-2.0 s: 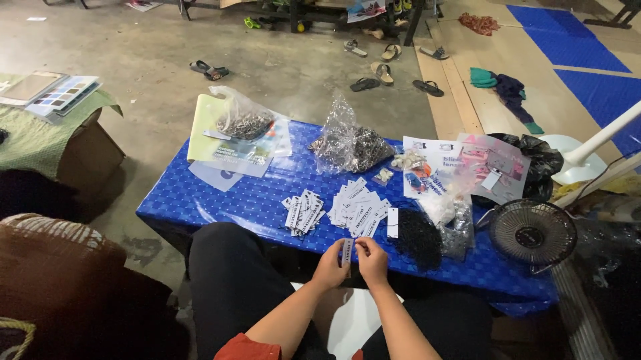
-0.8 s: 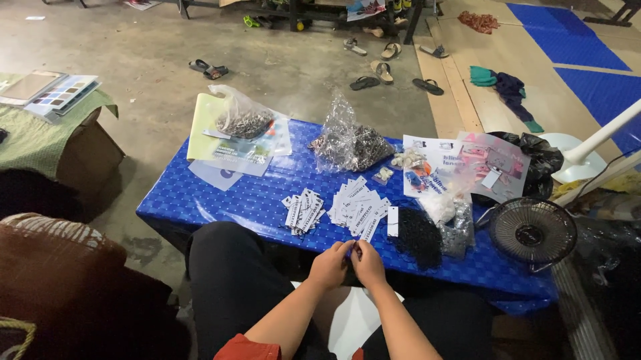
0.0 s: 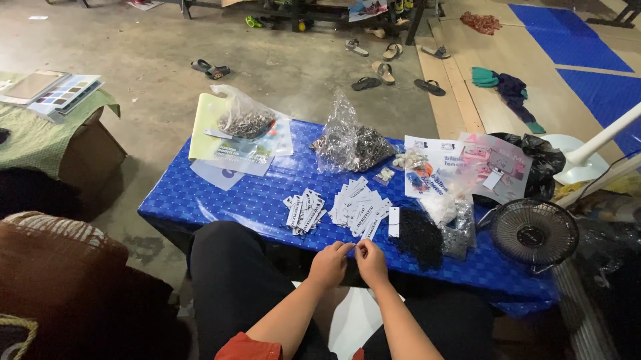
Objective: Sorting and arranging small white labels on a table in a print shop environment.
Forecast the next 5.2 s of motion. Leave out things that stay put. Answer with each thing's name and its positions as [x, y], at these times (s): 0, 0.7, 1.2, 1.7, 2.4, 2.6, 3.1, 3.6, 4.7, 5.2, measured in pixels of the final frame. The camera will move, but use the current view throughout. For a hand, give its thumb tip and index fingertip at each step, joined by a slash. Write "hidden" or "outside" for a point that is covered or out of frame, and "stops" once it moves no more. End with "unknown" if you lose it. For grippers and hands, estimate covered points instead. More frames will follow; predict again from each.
white printed label: hidden [350, 265] [357, 261] [354, 263] [374, 252] [380, 250] [376, 251] [377, 245] [367, 241] [362, 258]
left hand: [344, 260]/[352, 247] [347, 247]/[349, 240] [351, 246]/[354, 240] [353, 247]/[352, 244] [328, 232]/[332, 233] [324, 229]/[329, 230] [317, 224]/[318, 226] [335, 238]/[337, 234] [356, 263]/[350, 266] [361, 274]/[357, 272]
right hand: [357, 248]/[357, 249] [354, 243]/[355, 243] [351, 242]/[353, 244] [351, 243]/[354, 244] [377, 236]/[379, 237] [383, 233]/[384, 233] [378, 232]/[378, 234] [376, 236]/[377, 228] [372, 244]/[376, 238] [360, 255]/[357, 247]

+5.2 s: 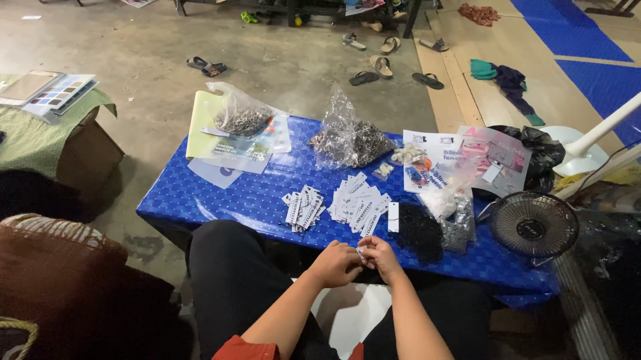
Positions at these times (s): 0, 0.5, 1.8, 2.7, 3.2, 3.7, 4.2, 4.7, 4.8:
white printed label: [362, 254] [347, 254] [298, 205] hidden hidden hidden hidden hidden hidden
bundle of black strings: [420, 232] [420, 232] [420, 232] [420, 232] [419, 229] [420, 232] [406, 235] stops
left hand: [362, 271]/[357, 269] [339, 237]/[344, 236] [311, 228]/[308, 215] [314, 237]/[310, 213] [326, 243]/[331, 221] [331, 249]/[337, 234] [346, 258]/[352, 239] [349, 249]/[354, 236] [350, 249]/[354, 236]
right hand: [360, 251]/[357, 243] [358, 252]/[359, 246] [356, 242]/[355, 238] [357, 243]/[355, 239] [402, 242]/[409, 234] [384, 232]/[384, 231] [351, 247]/[350, 243] stops

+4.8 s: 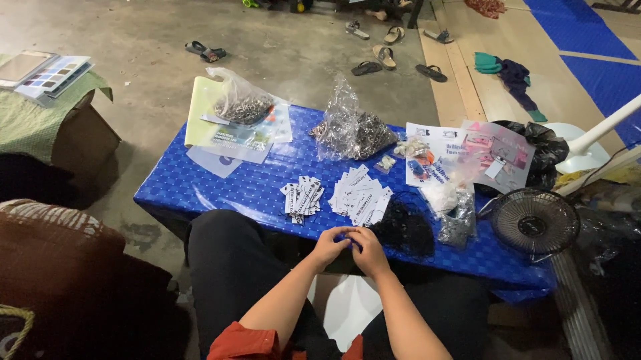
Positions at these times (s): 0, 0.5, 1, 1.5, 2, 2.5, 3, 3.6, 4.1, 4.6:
bundle of black strings: [404, 228] [400, 229] [405, 226] [411, 222] [415, 208] [413, 207] [420, 218] stops
left hand: [351, 242]/[354, 229] [343, 228]/[344, 218] [329, 219]/[329, 213] [332, 226]/[333, 219] [335, 208]/[341, 204] [349, 201]/[353, 197] [346, 204]/[350, 198] [343, 214]/[348, 209] [342, 211]/[349, 206] [344, 220]/[349, 219]
right hand: [351, 243]/[346, 235] [349, 249]/[344, 227] [365, 239]/[361, 228] [385, 233]/[379, 226] [416, 225]/[408, 222] [424, 215]/[419, 209] [385, 214]/[381, 212] [374, 222]/[373, 219] [384, 214]/[384, 215] [386, 217]/[386, 216]

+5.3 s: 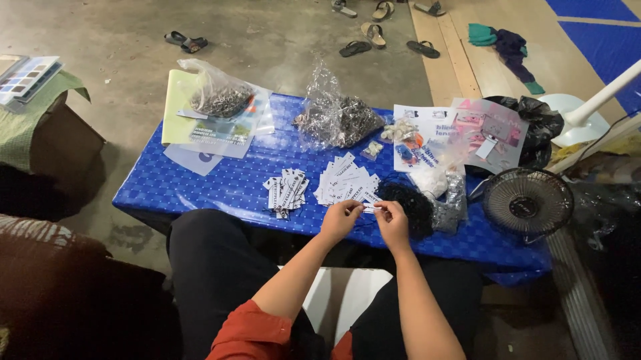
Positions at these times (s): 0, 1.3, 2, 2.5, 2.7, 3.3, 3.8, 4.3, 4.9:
left hand: [360, 208]/[363, 208] [328, 224]/[329, 220] [325, 231]/[324, 228] [306, 209]/[306, 212] [303, 207]/[303, 210] [316, 217]/[313, 217] [315, 220]/[313, 221] [317, 222]/[314, 221] [329, 225]/[329, 225]
right hand: [375, 211]/[374, 207] [386, 224]/[380, 216] [340, 227]/[331, 218] [370, 222]/[368, 223] [387, 222]/[386, 220] [377, 220]/[379, 221] [420, 192]/[419, 190] [375, 222]/[374, 208] [350, 229]/[342, 214]

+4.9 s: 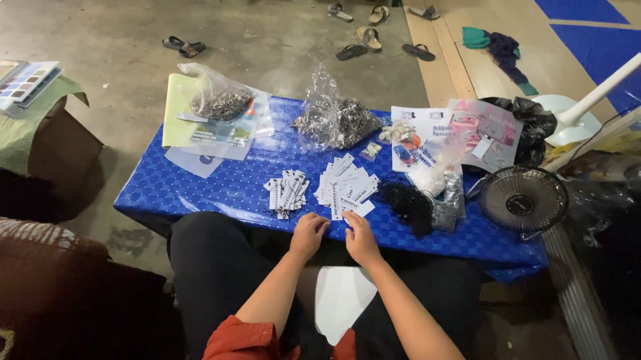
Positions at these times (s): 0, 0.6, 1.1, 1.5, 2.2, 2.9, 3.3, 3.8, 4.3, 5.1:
white printed label: [335, 203] [335, 203] [335, 203] [335, 203] [335, 203] [326, 211] [337, 195] [334, 213] [342, 223] hidden
left hand: [329, 224]/[328, 224] [342, 229]/[339, 224] [314, 208]/[311, 208] [318, 212]/[314, 211] [337, 231]/[337, 220] [322, 225]/[320, 218] [331, 209]/[327, 205] [329, 230]/[327, 226] [331, 231]/[329, 229] [337, 236]/[341, 234]
right hand: [349, 228]/[341, 213] [341, 232]/[338, 223] [362, 219]/[361, 219] [380, 214]/[378, 215] [370, 218]/[373, 220] [369, 221]/[370, 222] [369, 222]/[369, 218] [363, 213]/[363, 211] [342, 231]/[341, 233] [343, 235]/[341, 238]

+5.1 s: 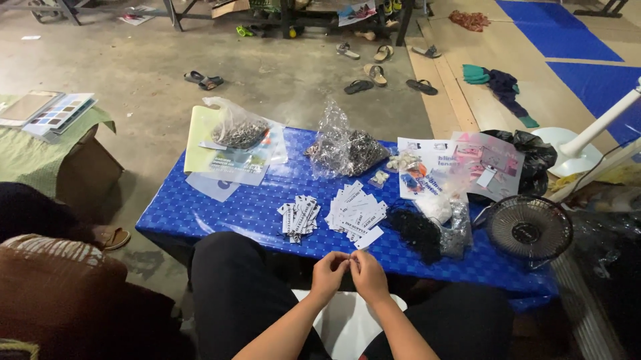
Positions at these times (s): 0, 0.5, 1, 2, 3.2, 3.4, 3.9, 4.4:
white printed label: hidden hidden hidden [374, 257] [366, 249] [363, 254] [356, 268] [354, 265]
left hand: [347, 260]/[350, 258] [347, 259]/[354, 255] [345, 255]/[348, 257] [336, 251]/[339, 244] [353, 275]/[357, 272] [352, 274]/[354, 274] [344, 260]/[350, 261] [342, 255]/[346, 254]
right hand: [353, 260]/[351, 263] [353, 256]/[350, 260] [349, 260]/[349, 260] [375, 240]/[374, 239] [371, 252]/[371, 240] [368, 254]/[365, 248] [364, 262]/[358, 256] [364, 258]/[363, 258]

